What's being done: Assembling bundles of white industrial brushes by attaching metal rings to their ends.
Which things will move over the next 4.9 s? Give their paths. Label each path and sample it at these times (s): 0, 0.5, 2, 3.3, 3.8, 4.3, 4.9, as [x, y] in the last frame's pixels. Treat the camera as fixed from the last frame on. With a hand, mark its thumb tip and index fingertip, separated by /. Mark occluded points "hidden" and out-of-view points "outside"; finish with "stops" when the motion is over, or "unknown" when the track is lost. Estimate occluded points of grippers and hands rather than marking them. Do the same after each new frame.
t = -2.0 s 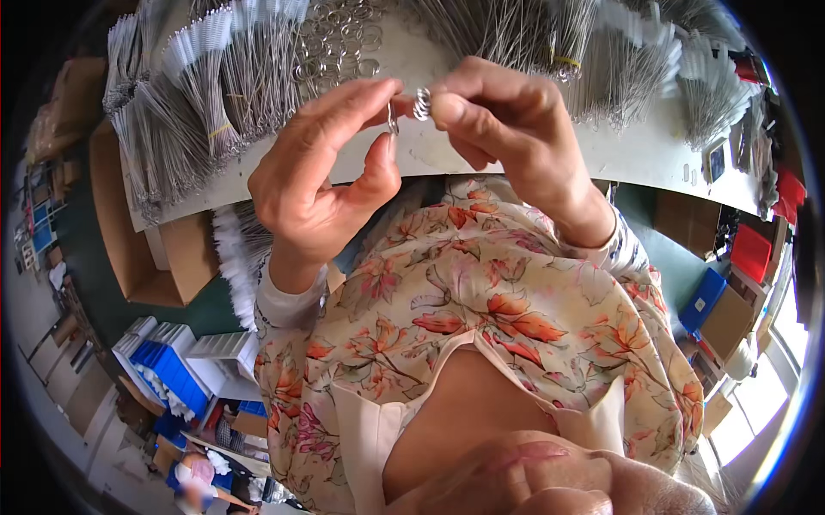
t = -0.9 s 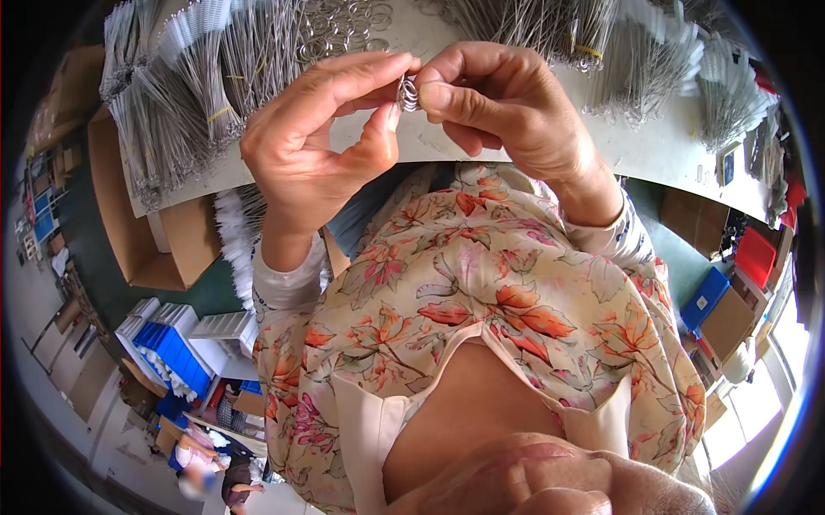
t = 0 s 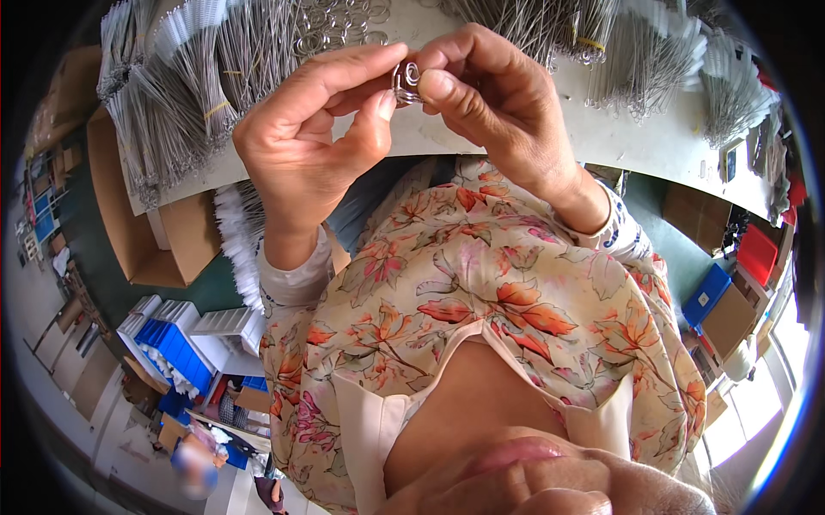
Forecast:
metal split ring: [398, 82] [383, 70] [374, 62] [374, 62] [374, 62] [374, 62] [389, 65]
bunch of white wire brushes: [412, 85] [483, 98] [508, 117] [508, 117] [508, 117] [508, 117] [482, 91]
second bunch of white wire brushes: hidden hidden [667, 15] outside [578, 10] [514, 131] [609, 155]
left hand: [388, 92]/[390, 43] [375, 74]/[377, 29] [152, 110]/[155, 109] [492, 14]/outside [559, 84]/[564, 69] [537, 188]/[547, 78] [392, 70]/[399, 54]
right hand: [433, 85]/[418, 78] [415, 85]/[418, 82] [656, 30]/[662, 37] outside outside [520, 130]/[515, 130] [556, 134]/[552, 127]

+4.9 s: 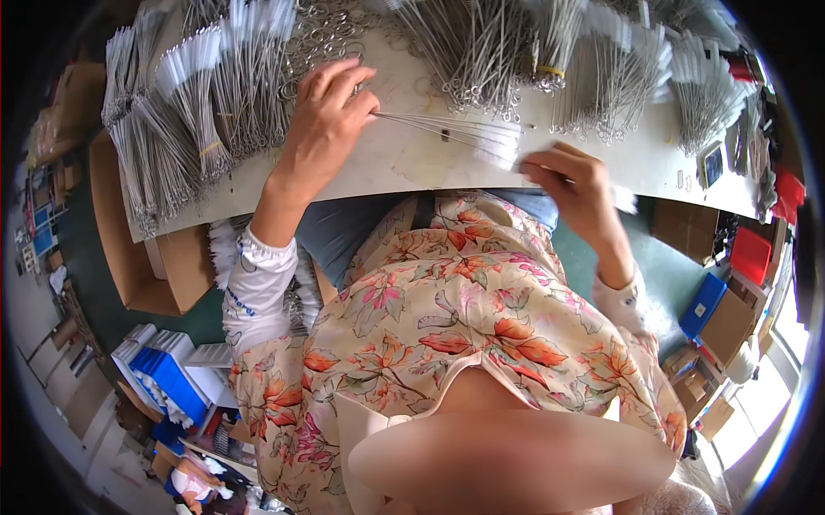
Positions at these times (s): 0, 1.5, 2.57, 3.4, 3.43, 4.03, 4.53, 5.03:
metal split ring: [365, 111] [358, 110] [296, 165] hidden hidden hidden hidden hidden
bunch of white wire brushes: [458, 131] [396, 171] [333, 206] hidden hidden hidden hidden hidden
second bunch of white wire brushes: [586, 187] [435, 148] [339, 203] hidden hidden hidden hidden hidden
left hand: [369, 114]/[376, 98] [346, 111]/[346, 72] [274, 147]/[295, 137] [301, 294]/[300, 292] [299, 300]/[299, 298] [300, 326]/[300, 328] [297, 299]/[296, 305] [66, 182]/[68, 170]
right hand: [532, 171]/[528, 163] [387, 113]/[372, 113] [329, 172]/[325, 165] [358, 177]/[359, 176] [358, 177]/[358, 176] [382, 168]/[383, 167] [389, 163]/[390, 165] [542, 6]/[532, 5]

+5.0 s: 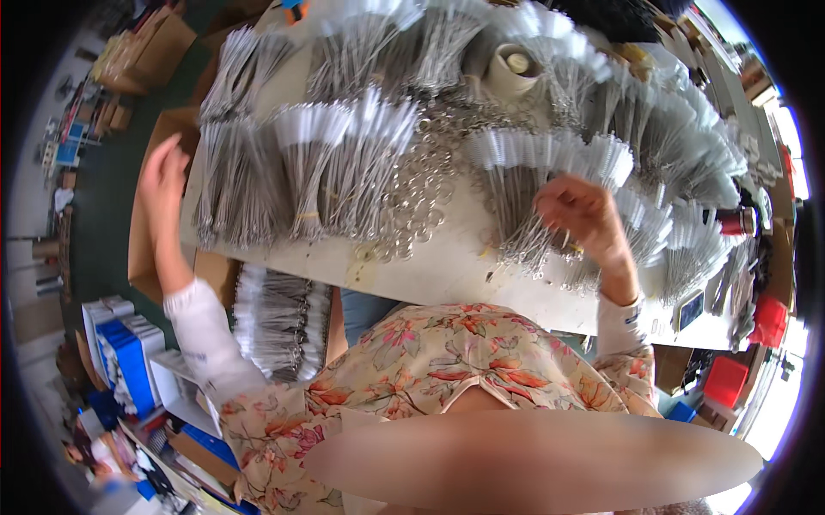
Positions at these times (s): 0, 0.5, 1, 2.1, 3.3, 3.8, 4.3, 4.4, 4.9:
bunch of white wire brushes: hidden hidden hidden hidden [387, 244] [458, 293] [507, 327] [612, 304] [571, 305]
left hand: [176, 150]/[179, 141] [289, 58]/[288, 65] [399, 37]/[375, 36] [393, 25]/[387, 32] [489, 162]/[492, 150] [495, 332]/[498, 188] [490, 330]/[497, 312] [459, 219]/[463, 205] [427, 170]/[421, 162]
right hand: [543, 203]/[538, 201] [579, 58]/[580, 60] [631, 12]/[623, 11] [708, 109]/[706, 105] [562, 146]/[526, 140] [463, 272]/[454, 273] [516, 329]/[505, 333] [548, 304]/[550, 296] [526, 281]/[525, 278]

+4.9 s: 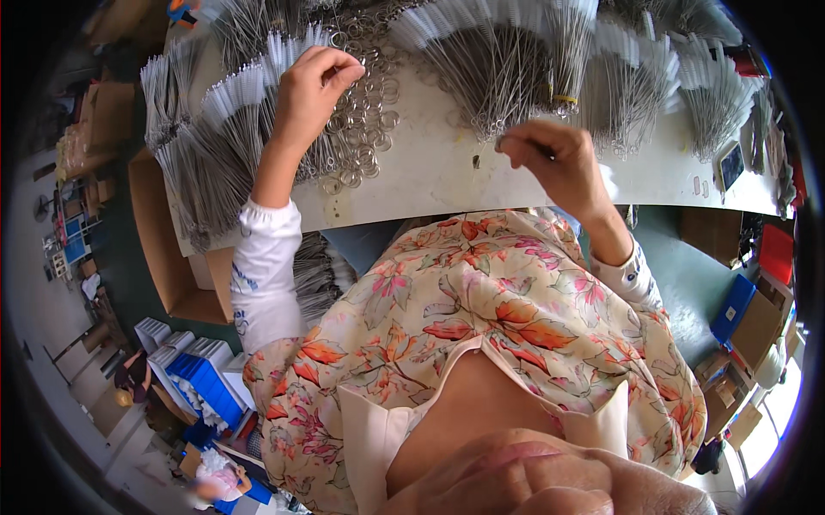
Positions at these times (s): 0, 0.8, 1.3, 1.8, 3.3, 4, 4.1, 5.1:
metal split ring: hidden [402, 124] [401, 106] [413, 134] [415, 151] [410, 144] [411, 145] [367, 199]
bunch of white wire brushes: [567, 165] [545, 112] [404, 94] [414, 132] [420, 153] [488, 154] [487, 155] [457, 173]
left hand: [365, 75]/[357, 70] [388, 133]/[388, 99] [385, 115]/[380, 76] [391, 137]/[398, 102] [399, 146]/[406, 124] [400, 146]/[409, 116] [399, 147]/[409, 117] [290, 89]/[284, 93]
right hand: [505, 149]/[506, 147] [422, 163]/[415, 155] [418, 93]/[411, 104] [423, 129]/[425, 131] [432, 165]/[428, 160] [438, 139]/[432, 127] [437, 139]/[431, 128] [485, 35]/[491, 32]

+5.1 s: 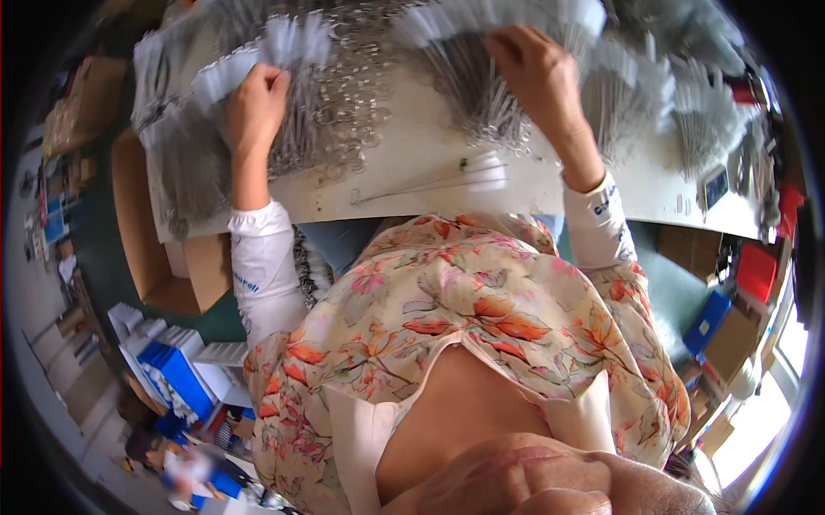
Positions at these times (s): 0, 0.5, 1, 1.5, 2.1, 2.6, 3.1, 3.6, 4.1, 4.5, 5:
metal split ring: [355, 197] [355, 197] [355, 197] [355, 197] [355, 197] hidden hidden hidden [371, 177] [375, 159] [375, 142]
bunch of white wire brushes: [445, 182] [445, 182] [445, 182] [445, 182] [445, 182] [445, 182] [450, 174] [453, 169] [456, 164] [484, 158] [403, 149]
second bunch of white wire brushes: hidden [601, 37] [652, 63] [690, 85] [725, 111] outside [492, 122] [439, 139] [601, 198] [400, 182] [412, 167]
left hand: [288, 73]/[280, 77] [172, 96]/[171, 95] [195, 152]/[197, 156] [154, 172]/[154, 151] [192, 140]/[211, 129] [466, 67]/[477, 35] [476, 122]/[487, 87] [436, 165]/[428, 132] [367, 179]/[359, 177] [367, 149]/[375, 139] [362, 148]/[381, 125]
right hand: [495, 42]/[501, 40] [608, 18]/[594, 19] [649, 92]/[652, 89] [730, 101]/[721, 95] [705, 118]/[708, 119] [538, 36]/[502, 8] [522, 29]/[492, 24] [443, 143]/[434, 156] [534, 186]/[531, 184] [413, 183]/[411, 178] [418, 165]/[417, 174]

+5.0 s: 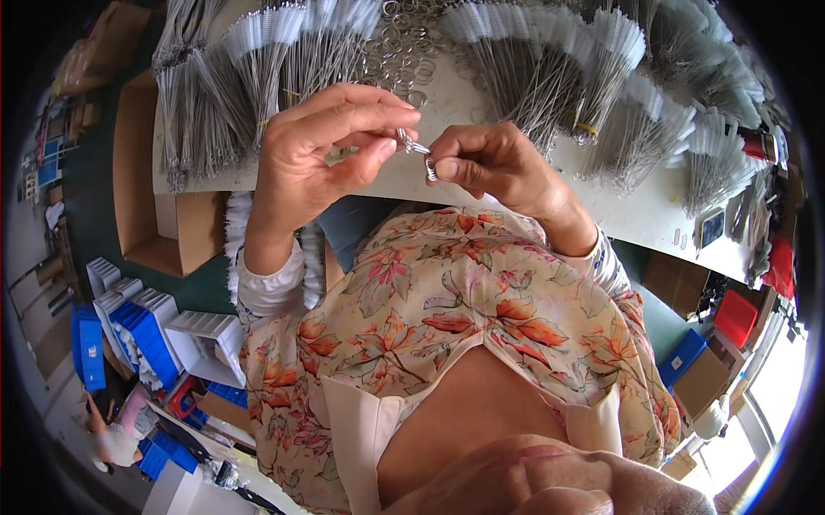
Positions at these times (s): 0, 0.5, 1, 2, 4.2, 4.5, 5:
metal split ring: [402, 136] [397, 138] [415, 112] [386, 151] hidden hidden hidden
bunch of white wire brushes: [418, 147] [410, 141] [421, 122] [403, 140] hidden hidden hidden
second bunch of white wire brushes: [431, 170] [421, 166] [422, 103] [407, 155] hidden hidden hidden
left hand: [381, 140]/[409, 118] [385, 134]/[407, 114] [398, 115]/[405, 75] [365, 139]/[379, 133] [206, 78]/[222, 64] outside outside
right hand: [438, 169]/[434, 177] [427, 169]/[424, 172] [439, 104]/[426, 108] [421, 153]/[406, 145] [440, 96]/[437, 90] [616, 9]/[614, 6] outside

